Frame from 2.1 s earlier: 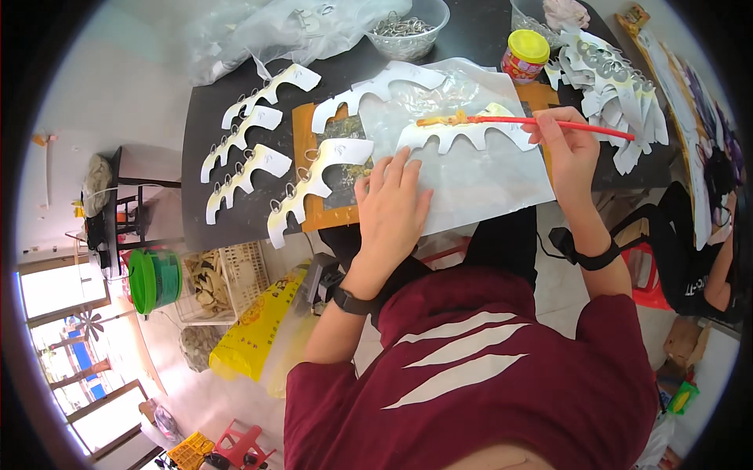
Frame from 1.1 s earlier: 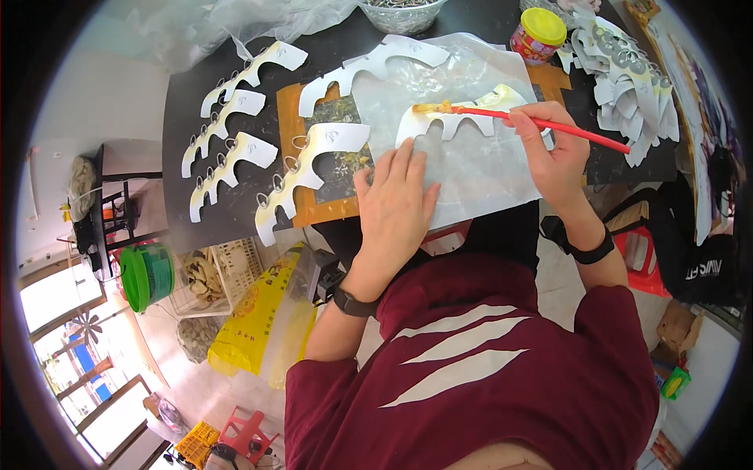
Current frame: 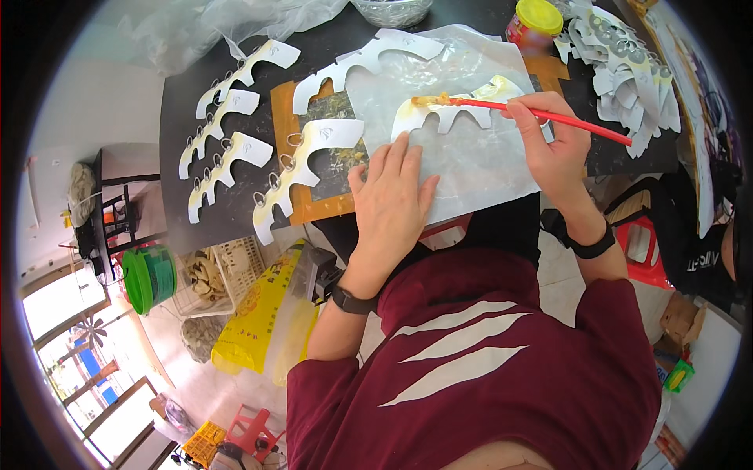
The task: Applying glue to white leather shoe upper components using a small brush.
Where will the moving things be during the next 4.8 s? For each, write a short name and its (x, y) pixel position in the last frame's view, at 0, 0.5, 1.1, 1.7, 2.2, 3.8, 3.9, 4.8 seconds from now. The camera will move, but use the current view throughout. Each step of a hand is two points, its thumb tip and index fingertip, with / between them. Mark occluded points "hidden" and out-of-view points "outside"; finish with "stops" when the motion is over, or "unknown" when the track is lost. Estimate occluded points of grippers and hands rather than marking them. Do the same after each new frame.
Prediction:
red-handled glue brush: (522, 110) (510, 118) (539, 120) (525, 123) (540, 118) (545, 127) (544, 123) (568, 134)
right hand: (511, 109)/(510, 107) (497, 119)/(498, 115) (529, 117)/(527, 116) (521, 119)/(520, 119) (533, 116)/(531, 114) (537, 124)/(536, 122) (537, 122)/(536, 120) (567, 129)/(563, 128)

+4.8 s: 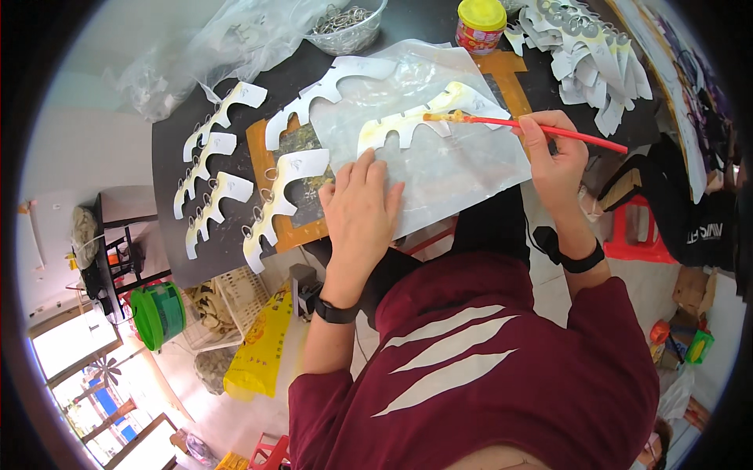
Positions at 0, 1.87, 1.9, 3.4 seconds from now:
red-handled glue brush: (526, 126) (533, 133) (536, 133) (557, 128)
left hand: (397, 187)/(384, 166) (414, 181)/(401, 160) (417, 179)/(404, 158) (449, 171)/(437, 145)
right hand: (523, 122)/(520, 121) (527, 135)/(528, 128) (530, 136)/(530, 129) (557, 130)/(553, 120)

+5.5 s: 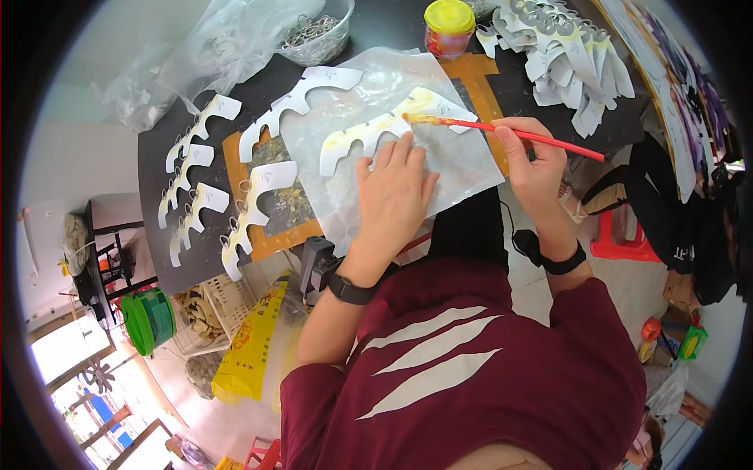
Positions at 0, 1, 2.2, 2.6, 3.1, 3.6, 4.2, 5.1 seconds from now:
red-handled glue brush: (505, 130) (523, 119) (500, 120) (483, 116) (482, 120) (457, 125) (420, 132) (467, 128)
right hand: (502, 128)/(500, 121) (516, 120)/(513, 115) (499, 117)/(493, 115) (478, 116)/(474, 112) (477, 119)/(473, 116) (455, 121)/(450, 118) (411, 131)/(408, 129) (464, 126)/(459, 122)

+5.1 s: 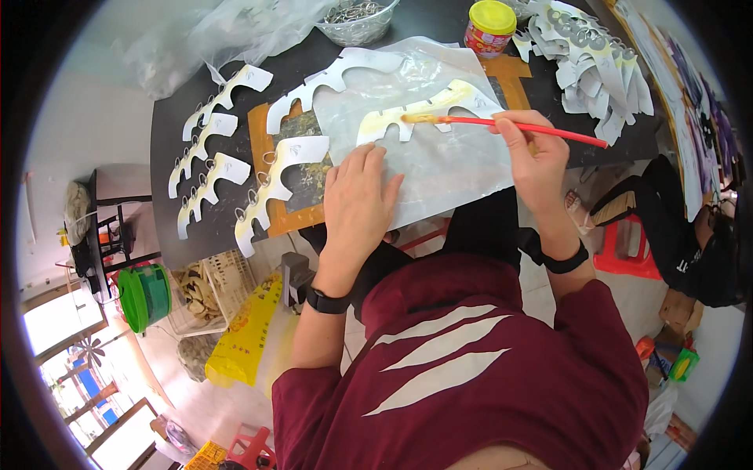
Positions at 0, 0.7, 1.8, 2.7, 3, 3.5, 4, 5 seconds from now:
red-handled glue brush: (505, 123) (534, 116) (579, 121) (654, 116) (653, 109) (649, 99) (610, 65) (572, 52)
yellow jar lid: (492, 16) (492, 16) (492, 16) (492, 16) (479, 16) (483, 15) (473, 6) (495, 20)
left hand: (396, 177)/(383, 151) (395, 179)/(383, 152) (392, 174)/(380, 150) (479, 32)/outside (483, 39)/(453, 1) (487, 32)/outside (481, 18)/outside (467, 14)/outside
right hand: (502, 121)/(498, 117) (533, 112)/(530, 107) (587, 122)/(583, 114) (658, 121)/(653, 106) (658, 116)/(655, 110) (656, 108)/(651, 102) (612, 63)/(609, 56) (562, 72)/(556, 61)

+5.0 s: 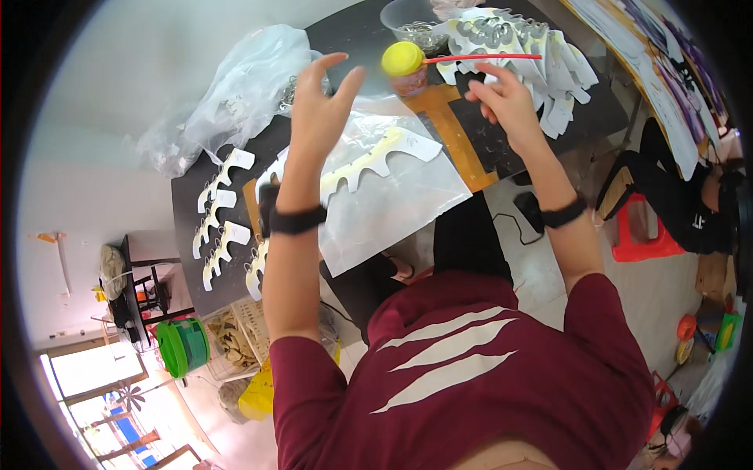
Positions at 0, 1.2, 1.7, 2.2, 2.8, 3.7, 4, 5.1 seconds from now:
oval metal ring: hidden hidden hidden hidden hidden outside (391, 225) (381, 200)
left hand: (360, 74)/(342, 56) (382, 249)/(372, 218) (382, 252)/(375, 229) (380, 252)/(376, 230) (385, 253)/(380, 233) (390, 235)/(404, 223) (388, 204)/(417, 196) (380, 218)/(387, 210)
right hand: (474, 82)/(471, 74) outside (432, 47)/(419, 36) (428, 33)/(425, 29) (431, 42)/(425, 38) outside (389, 228)/(376, 217) (381, 193)/(373, 191)

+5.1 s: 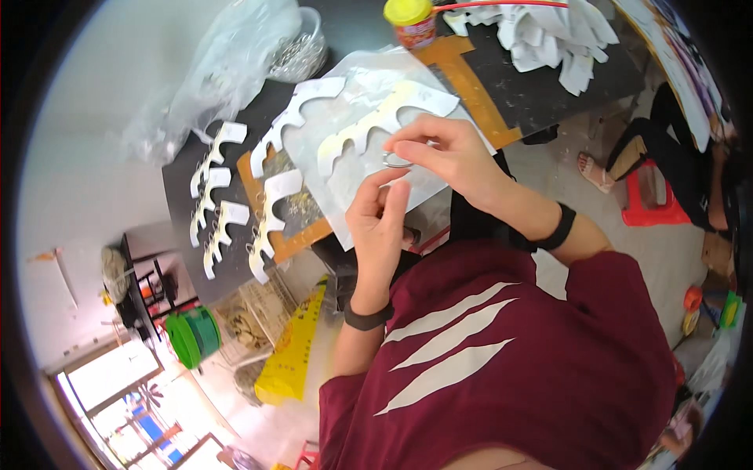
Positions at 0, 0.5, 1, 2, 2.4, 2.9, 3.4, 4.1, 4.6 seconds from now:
oval metal ring: (398, 161) (440, 185) (413, 80) (393, 91) (394, 91) (379, 91) (379, 91) hidden hidden
oval metal ring: hidden (424, 178) hidden hidden hidden (360, 179) (371, 142) (383, 107) (379, 106)
left hand: (397, 181)/(404, 172) (422, 185)/(433, 194) (420, 158)/(416, 161) unknown
right hand: (398, 152)/(388, 150) (431, 178)/(421, 177) (407, 71)/(404, 69) (397, 87)/(387, 84) (399, 93)/(388, 89) (389, 88)/(373, 79) (405, 200)/(401, 192) (377, 95)/(379, 93) (376, 91)/(374, 88)

